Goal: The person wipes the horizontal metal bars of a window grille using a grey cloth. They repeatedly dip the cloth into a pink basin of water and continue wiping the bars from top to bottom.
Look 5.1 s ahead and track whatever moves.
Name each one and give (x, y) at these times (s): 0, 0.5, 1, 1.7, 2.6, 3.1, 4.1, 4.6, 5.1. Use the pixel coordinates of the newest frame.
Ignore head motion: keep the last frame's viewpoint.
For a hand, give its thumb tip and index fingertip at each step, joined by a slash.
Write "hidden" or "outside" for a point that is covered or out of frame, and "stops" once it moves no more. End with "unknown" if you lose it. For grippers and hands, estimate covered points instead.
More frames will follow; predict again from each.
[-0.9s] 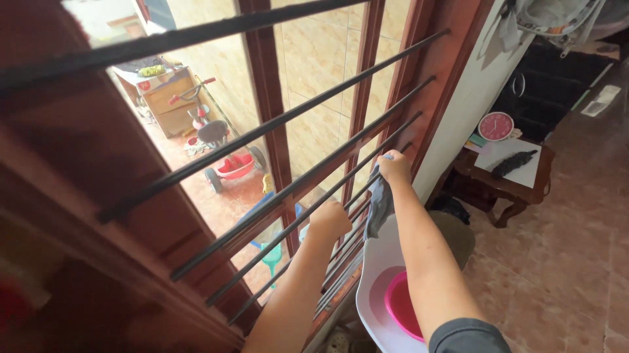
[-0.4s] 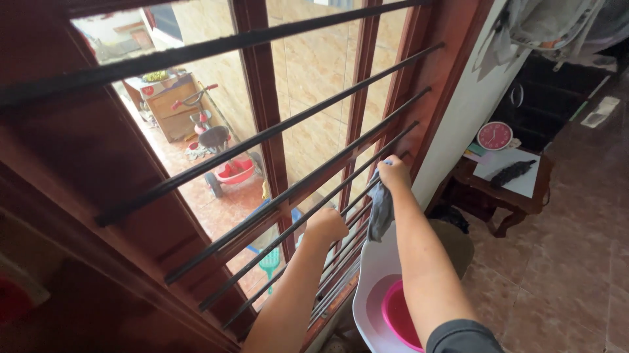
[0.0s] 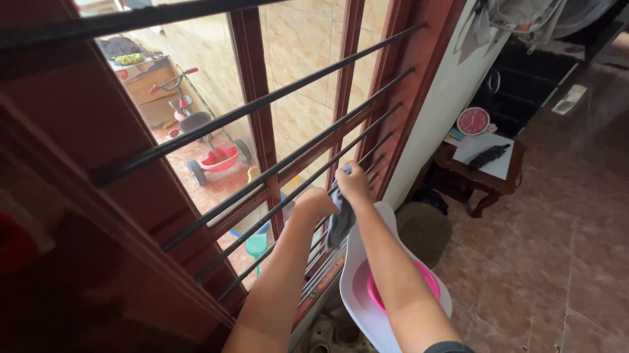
grey cloth: (340, 216) (330, 231) (346, 209) (362, 187) (333, 232) (361, 193) (332, 234) (358, 207) (351, 205)
left hand: (335, 212)/(324, 206) (329, 218)/(325, 218) (333, 206)/(323, 208) (324, 205)/(324, 206) (332, 210)/(326, 200) (329, 210)/(327, 209) (333, 212)/(333, 216) (327, 203)/(325, 203) (327, 208)/(327, 207)
right hand: (338, 172)/(340, 170) (324, 181)/(326, 182) (343, 166)/(344, 165) (362, 149)/(362, 148) (328, 182)/(330, 181) (358, 154)/(361, 153) (330, 182)/(332, 180) (352, 163)/(354, 162) (352, 161)/(355, 158)

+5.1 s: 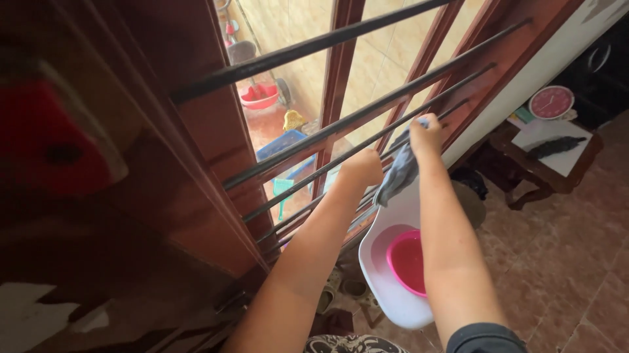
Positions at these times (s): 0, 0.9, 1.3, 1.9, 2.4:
grey cloth: (398, 172) (389, 209) (332, 221) (331, 189) (348, 204)
left hand: (373, 170)/(372, 168) (352, 220)/(359, 212) (326, 219)/(319, 222) (329, 222)/(322, 215) (319, 219)/(319, 216)
right hand: (412, 123)/(416, 121) (405, 197)/(426, 179) (333, 214)/(327, 192) (331, 194)/(326, 179) (343, 164)/(358, 149)

